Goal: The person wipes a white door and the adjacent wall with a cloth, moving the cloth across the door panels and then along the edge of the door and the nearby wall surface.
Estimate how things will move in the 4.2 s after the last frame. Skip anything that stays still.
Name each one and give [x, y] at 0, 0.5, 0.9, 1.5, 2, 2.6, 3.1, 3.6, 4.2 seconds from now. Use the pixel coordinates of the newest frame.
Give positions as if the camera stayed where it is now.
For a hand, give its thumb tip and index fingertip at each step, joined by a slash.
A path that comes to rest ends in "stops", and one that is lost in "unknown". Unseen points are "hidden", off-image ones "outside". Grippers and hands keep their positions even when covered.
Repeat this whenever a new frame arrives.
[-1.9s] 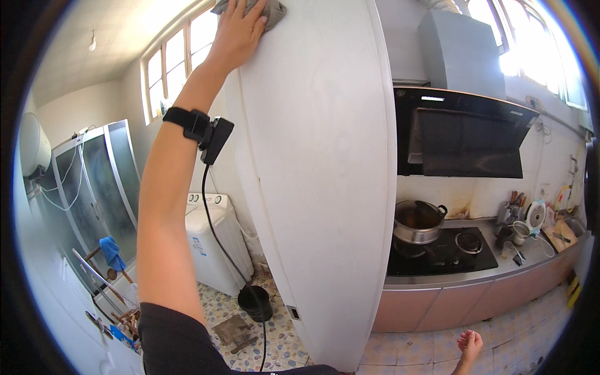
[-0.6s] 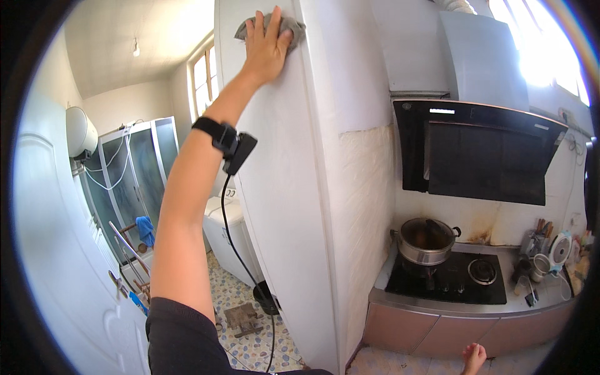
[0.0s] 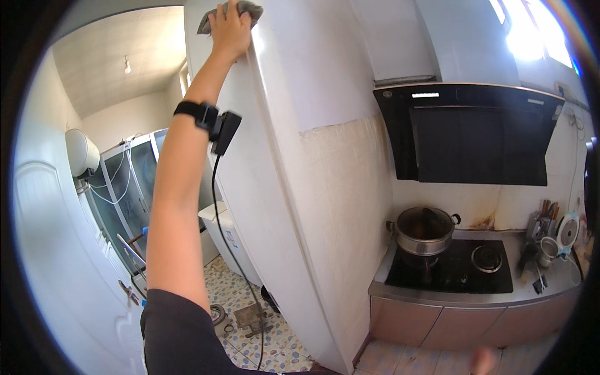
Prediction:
gray cleaning cloth: [231, 17] [243, 86] [269, 73] [265, 68] [302, 237] [273, 96] [321, 286] [259, 192] [298, 288]
left hand: [243, 16]/[228, 1] [256, 104]/[249, 69] [269, 96]/[289, 70] [273, 90]/[281, 76] [306, 254]/[314, 238] [275, 111]/[290, 89] [325, 302]/[331, 286] [270, 206]/[255, 178] [305, 293]/[294, 276]
right hand: [484, 349]/[481, 348] [467, 348]/[464, 347] [462, 338]/[459, 341] [473, 319]/[468, 323] [475, 308]/[470, 313] [475, 304]/[470, 309] [472, 309]/[468, 314] [476, 301]/[472, 306] [466, 301]/[462, 307]

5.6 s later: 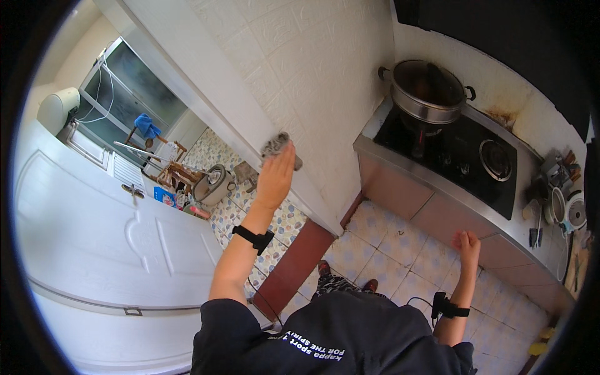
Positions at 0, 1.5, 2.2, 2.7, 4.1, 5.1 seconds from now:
gray cleaning cloth: [280, 152] [330, 227] [264, 154] [280, 174] [219, 125] [230, 144]
left hand: [287, 168]/[290, 148] [326, 222]/[333, 216] [285, 162]/[261, 148] [297, 187]/[281, 168] [222, 129]/[201, 116] [240, 146]/[223, 137]
right hand: [464, 231]/[458, 233] [405, 239]/[400, 242] [398, 213]/[396, 216] [394, 213]/[394, 222] [426, 219]/[423, 224] [400, 207]/[402, 211]

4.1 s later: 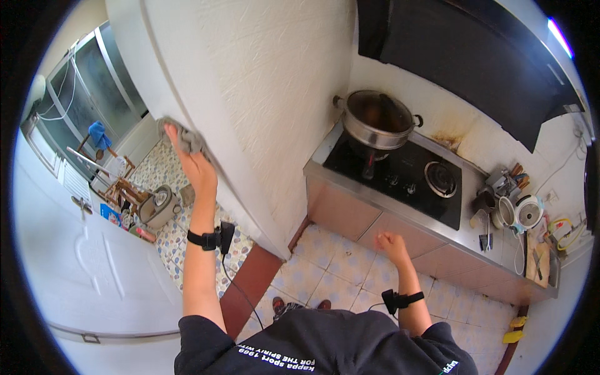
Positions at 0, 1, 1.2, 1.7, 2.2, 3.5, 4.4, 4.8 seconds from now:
gray cleaning cloth: [186, 141] [190, 163] [202, 178] [226, 200] [210, 180] [244, 225] [241, 222] [223, 199]
left hand: [188, 145]/[169, 129] [200, 166]/[183, 154] [211, 184]/[193, 170] [234, 205]/[219, 192] [216, 184]/[204, 167] [247, 227]/[239, 220] [248, 226]/[237, 219] [229, 203]/[218, 195]
right hand: [379, 236]/[376, 240] [354, 226]/[355, 230] [358, 230]/[358, 235] [343, 224]/[342, 228] [305, 184]/[299, 176] [258, 212]/[259, 199] [261, 212]/[261, 199] [262, 215]/[263, 199]

